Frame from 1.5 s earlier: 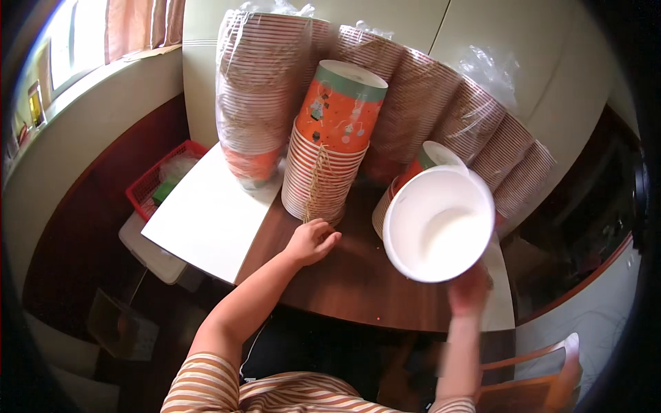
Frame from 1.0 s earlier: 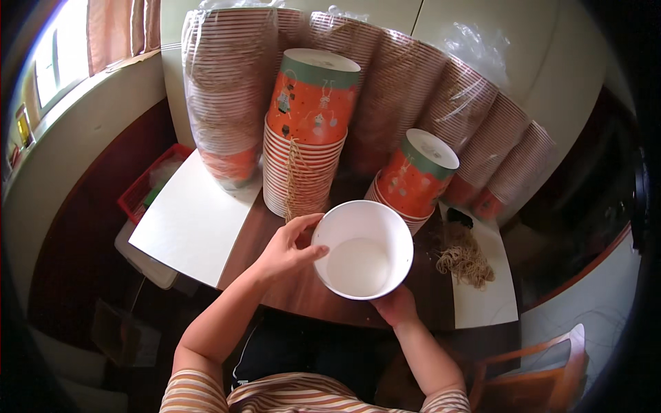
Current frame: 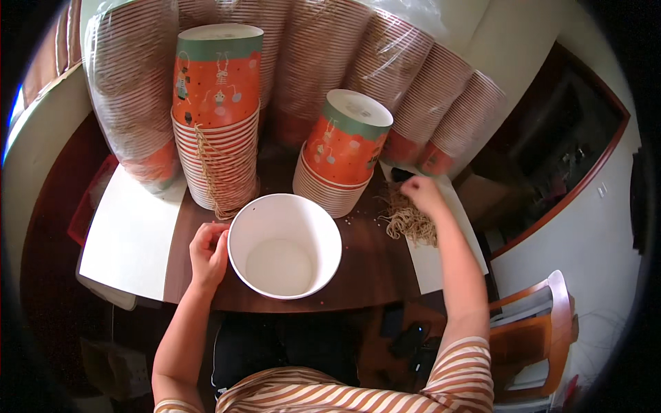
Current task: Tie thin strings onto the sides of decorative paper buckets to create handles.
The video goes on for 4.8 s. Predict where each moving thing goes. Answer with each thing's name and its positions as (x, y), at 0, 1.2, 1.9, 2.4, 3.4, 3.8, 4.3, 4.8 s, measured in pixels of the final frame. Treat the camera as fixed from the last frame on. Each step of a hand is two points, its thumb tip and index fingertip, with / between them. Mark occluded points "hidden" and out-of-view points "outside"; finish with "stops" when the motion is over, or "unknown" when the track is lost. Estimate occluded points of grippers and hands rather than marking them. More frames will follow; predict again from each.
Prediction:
thin tan string: hidden (468, 116) (362, 299) (375, 285) (373, 274) (358, 309) (315, 311) (316, 326)
left hand: (223, 230)/(224, 227) (226, 235)/(227, 232) (317, 347)/(328, 319) (343, 355)/(345, 323) (340, 347)/(346, 332) (328, 352)/(329, 350) (318, 358)/(317, 363) (303, 339)/(314, 347)
right hand: (397, 187)/(399, 188) (496, 111)/(491, 115) (405, 288)/(391, 293) (396, 289)/(387, 295) (392, 279)/(382, 284) (380, 268)/(375, 269) (322, 363)/(300, 339) (320, 343)/(317, 339)

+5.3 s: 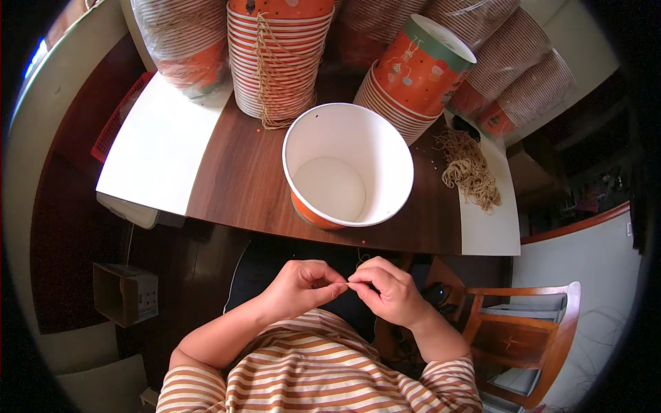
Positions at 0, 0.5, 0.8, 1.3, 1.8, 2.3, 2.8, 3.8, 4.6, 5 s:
orange paper bucket with white interior: (347, 166) (347, 166) (347, 166) (347, 166) (347, 166) (347, 166) (357, 180) stops
thin tan string: (358, 257) (361, 259) (360, 260) (357, 271) (349, 266) (336, 137) (314, 155) stops
left hand: (343, 288)/(342, 288) (338, 292)/(342, 285) (336, 292)/(341, 285) (335, 294)/(343, 286) (322, 276)/(337, 268) (302, 122)/(301, 100) (285, 153)/(297, 150) (295, 150)/(301, 145) (297, 155)/(303, 148) (297, 155)/(302, 147)
right hand: (354, 285)/(355, 279) (354, 287)/(356, 282) (351, 286)/(354, 283) (352, 289)/(355, 283) (357, 268)/(360, 261) (342, 137)/(343, 136) (324, 153)/(325, 153) (323, 148)/(323, 148) (319, 147)/(325, 156) (318, 151)/(324, 160)

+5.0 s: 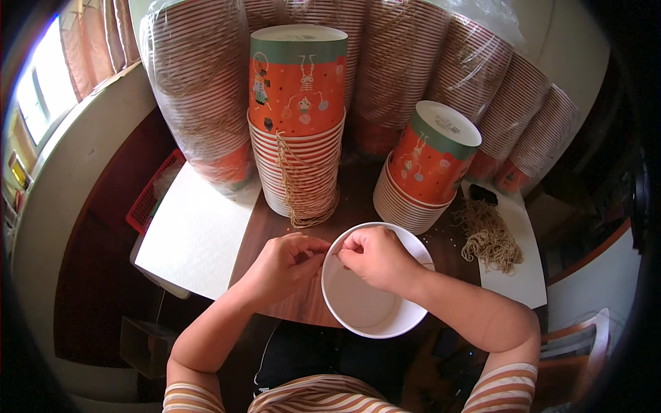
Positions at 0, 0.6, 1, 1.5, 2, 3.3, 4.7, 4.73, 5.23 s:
orange paper bucket with white interior: (377, 281) (376, 279) (374, 282) (375, 273) (377, 270) (348, 261) (348, 256) stops
thin tan string: (338, 253) (337, 257) (343, 303) (334, 314) (351, 309) (344, 310) (343, 308) (343, 308) (343, 303)
left hand: (323, 259)/(328, 250) (321, 259)/(322, 261) (303, 289)/(311, 294) (323, 316)/(328, 317) (335, 333)/(336, 318) (341, 320)/(341, 319) (331, 321)/(331, 314) (330, 321)/(331, 316) (326, 313)/(328, 311)
right hand: (342, 254)/(348, 260) (345, 263)/(347, 249) (356, 365)/(357, 346) (344, 341)/(349, 337) (347, 327)/(351, 325) (348, 318)/(341, 313) (347, 307)/(339, 304) (346, 307)/(338, 303) (351, 306)/(345, 302)

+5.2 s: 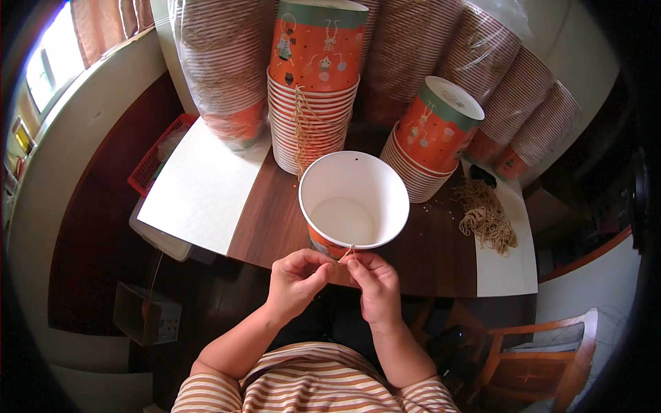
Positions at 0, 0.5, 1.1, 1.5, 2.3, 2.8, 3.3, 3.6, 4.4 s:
orange paper bucket with white interior: (353, 203) (351, 204) (340, 199) (341, 200) (336, 193) stops
thin tan string: (346, 256) (347, 256) (347, 252) (343, 271) (345, 276) (338, 277) (364, 292) (361, 309) (347, 276)
left hand: (329, 266)/(331, 264) (328, 265)/(332, 264) (334, 278)/(337, 276) (336, 290)/(337, 291) (338, 300)/(336, 303) (327, 318)/(337, 309) (297, 344)/(303, 352) (282, 330)/(283, 341) (316, 287)/(331, 307)
right hand: (353, 260)/(348, 256) (357, 254)/(357, 254) (341, 269)/(339, 265) (348, 256)/(342, 255) (353, 235)/(343, 239) (365, 264)/(376, 249) (341, 339)/(349, 336) (369, 310)/(376, 312) (340, 301)/(336, 294)

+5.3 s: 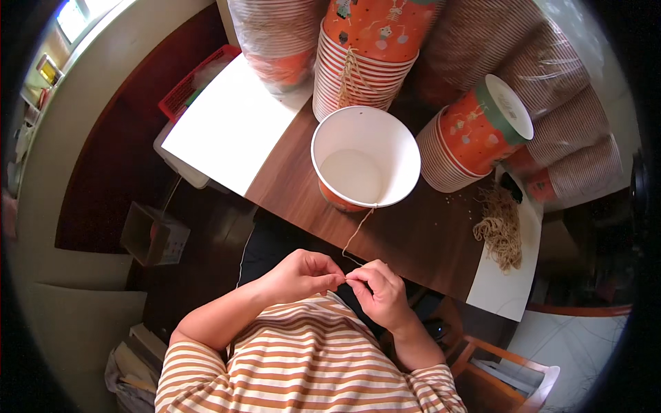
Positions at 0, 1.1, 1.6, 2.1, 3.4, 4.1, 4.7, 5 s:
orange paper bucket with white interior: (365, 159) (365, 159) (365, 159) (365, 159) (389, 203) (388, 204) (392, 204) (395, 206)
thin tan string: (345, 249) (348, 246) (348, 244) (350, 244) (362, 182) (353, 176) (351, 173) (368, 192)
left hand: (341, 278)/(343, 282) (332, 284)/(336, 279) (333, 285)/(334, 280) (326, 291)/(339, 282) (335, 180)/(339, 175) (337, 178)/(342, 172) (340, 178)/(345, 171) (337, 188)/(337, 192)
right hand: (351, 280)/(353, 274) (343, 282)/(348, 274) (342, 284)/(346, 279) (345, 285)/(349, 280) (365, 182)/(367, 183) (359, 175)/(362, 176) (354, 178)/(358, 179) (366, 197)/(370, 187)

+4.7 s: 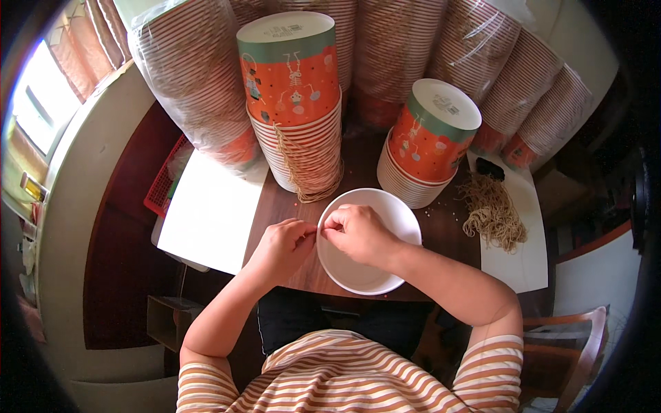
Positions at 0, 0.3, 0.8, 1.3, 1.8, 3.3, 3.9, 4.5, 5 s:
orange paper bucket with white interior: (369, 243) (370, 246) (356, 241) (354, 237) (352, 247) (321, 234) stops
thin tan string: (321, 230) (340, 243) (335, 276) (347, 270) (330, 277) (318, 258) (313, 268) (315, 254) (315, 253)
left hand: (312, 238)/(315, 230) (313, 247)/(315, 250) (302, 292)/(302, 294) (315, 278)/(321, 273) (319, 284)/(321, 280) (314, 294)/(309, 291) stops
right hand: (325, 234)/(330, 233) (336, 250)/(339, 239) (356, 295)/(353, 280) (330, 284)/(322, 278) (343, 258)/(342, 252) (323, 294)/(319, 287) (329, 297)/(330, 288) (329, 288)/(326, 285) (332, 289)/(330, 285)

